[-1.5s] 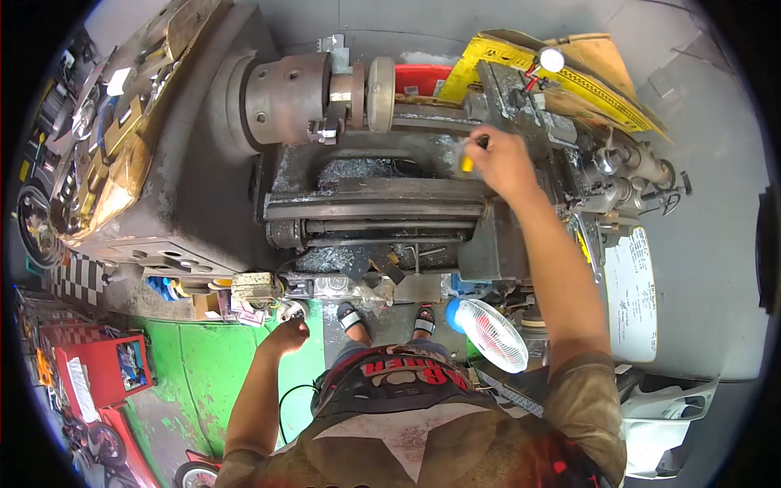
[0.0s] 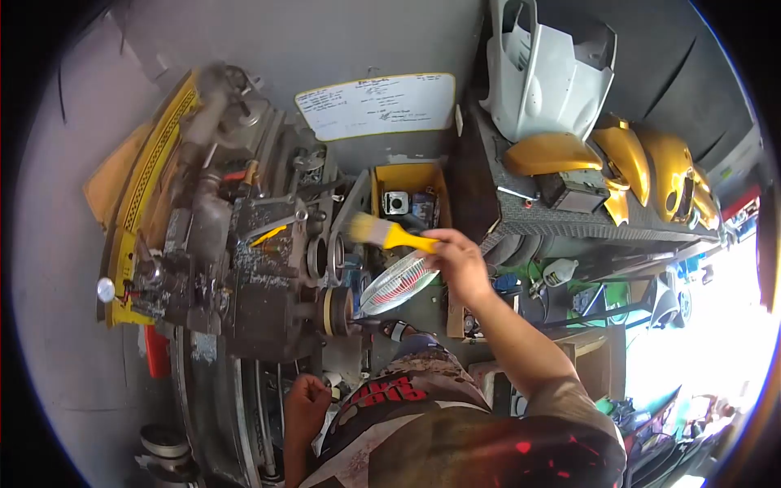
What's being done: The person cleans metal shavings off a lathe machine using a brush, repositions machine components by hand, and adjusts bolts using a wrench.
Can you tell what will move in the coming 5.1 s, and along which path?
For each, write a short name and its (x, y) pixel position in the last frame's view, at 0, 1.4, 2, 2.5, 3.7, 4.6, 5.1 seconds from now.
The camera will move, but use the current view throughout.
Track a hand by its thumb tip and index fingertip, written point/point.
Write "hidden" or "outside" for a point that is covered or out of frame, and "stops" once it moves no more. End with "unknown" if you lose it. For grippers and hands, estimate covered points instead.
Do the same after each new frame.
yellow-handled paintbrush: (393, 235) (239, 123) stops
compound slide crank with silver handle: hidden (228, 170) (211, 174) (210, 176) (211, 172) (215, 171) (218, 175)
left hand: (325, 395)/(322, 392) (302, 386)/(302, 391) (192, 341)/(201, 332) (182, 343)/(198, 331) (186, 344)/(201, 334) unknown
right hand: (439, 250)/(428, 235) (239, 130)/(247, 125) (209, 168)/(202, 175) (205, 164)/(203, 177) (208, 161)/(205, 177) (214, 160)/(216, 179) (213, 168)/(216, 181)

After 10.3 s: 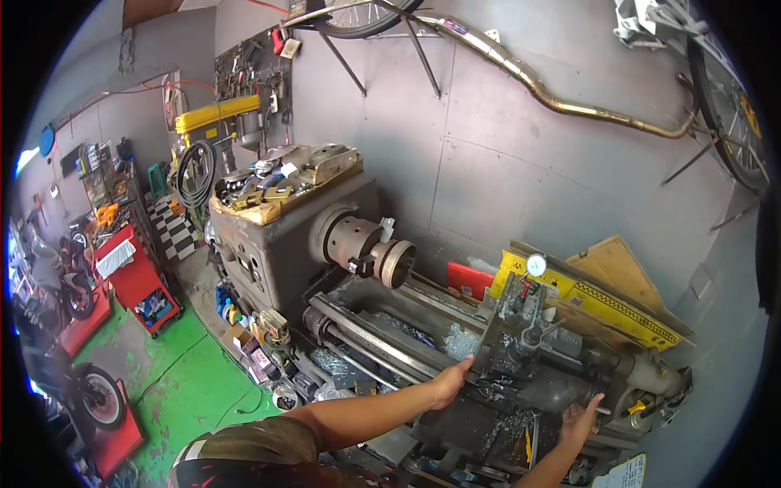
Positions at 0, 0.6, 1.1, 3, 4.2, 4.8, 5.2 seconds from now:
right hand: (604, 400)/(589, 395) (603, 397)/(587, 392) (606, 403)/(590, 395) (599, 395)/(590, 388) (597, 396)/(586, 389) (581, 406)/(580, 410) (534, 456)/(538, 455)

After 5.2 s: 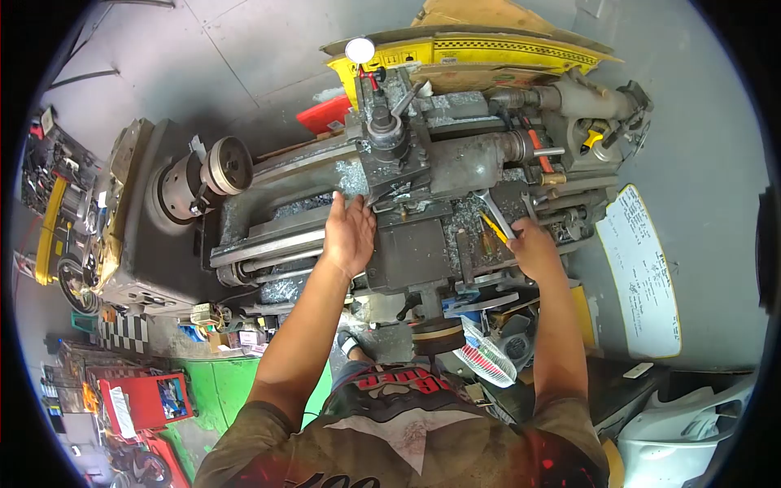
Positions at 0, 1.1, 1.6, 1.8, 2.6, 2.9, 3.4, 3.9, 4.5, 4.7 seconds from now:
large silver combination wrench: (505, 228) (459, 230) (445, 237) (440, 243) (445, 242) (449, 243) (450, 244) (451, 243) (436, 250) (421, 256)
right hand: (515, 243)/(518, 239) (488, 253)/(483, 233) (471, 260)/(468, 241) (466, 269)/(463, 250) (471, 263)/(466, 244) (472, 264)/(468, 246) (470, 265)/(467, 248) (476, 266)/(472, 247) (454, 277)/(454, 257) (432, 285)/(434, 265)

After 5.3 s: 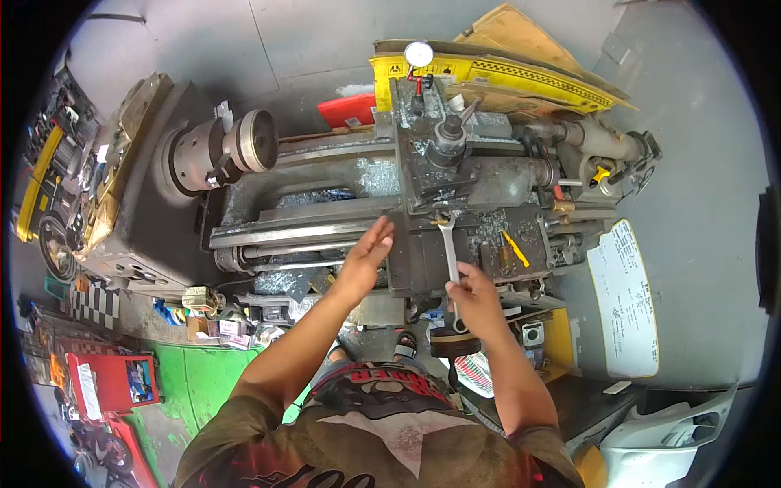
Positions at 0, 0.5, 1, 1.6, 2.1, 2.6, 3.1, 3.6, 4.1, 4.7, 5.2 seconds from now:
large silver combination wrench: (453, 271) (432, 269) (429, 272) (425, 268) (431, 270) (448, 268) (437, 270) (440, 270) (482, 250) (494, 229) (486, 242)
left hand: (387, 242)/(386, 223) (398, 217)/(405, 210) unknown
right hand: (455, 289)/(457, 270) (426, 266)/(420, 262) (431, 266)/(423, 263) (428, 262)/(420, 263) (437, 262)/(428, 265) (450, 263)/(441, 267) (438, 263)/(429, 267) (440, 265)/(431, 269) (485, 256)/(484, 268) (490, 233)/(505, 241) (480, 244)/(495, 252)

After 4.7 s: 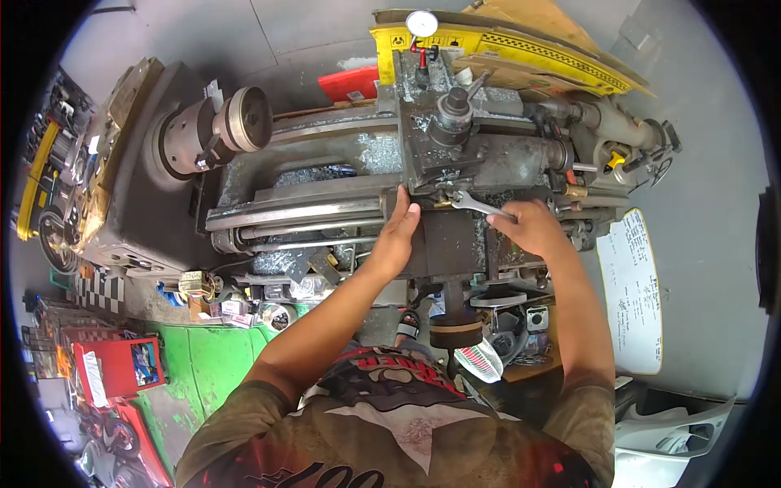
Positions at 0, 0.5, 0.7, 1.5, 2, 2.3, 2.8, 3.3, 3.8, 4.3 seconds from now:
large silver combination wrench: (502, 215) (493, 228) (489, 228) (473, 243) (462, 249) (494, 274) (552, 229) stops
right hand: (497, 218)/(513, 228) (486, 229)/(502, 239) (481, 231)/(494, 237) (476, 250)/(470, 257) (463, 255)/(458, 263) (502, 289)/(494, 296) (550, 251)/(552, 230) (546, 250)/(546, 230) (566, 236)/(571, 222) (574, 170)/(585, 155)

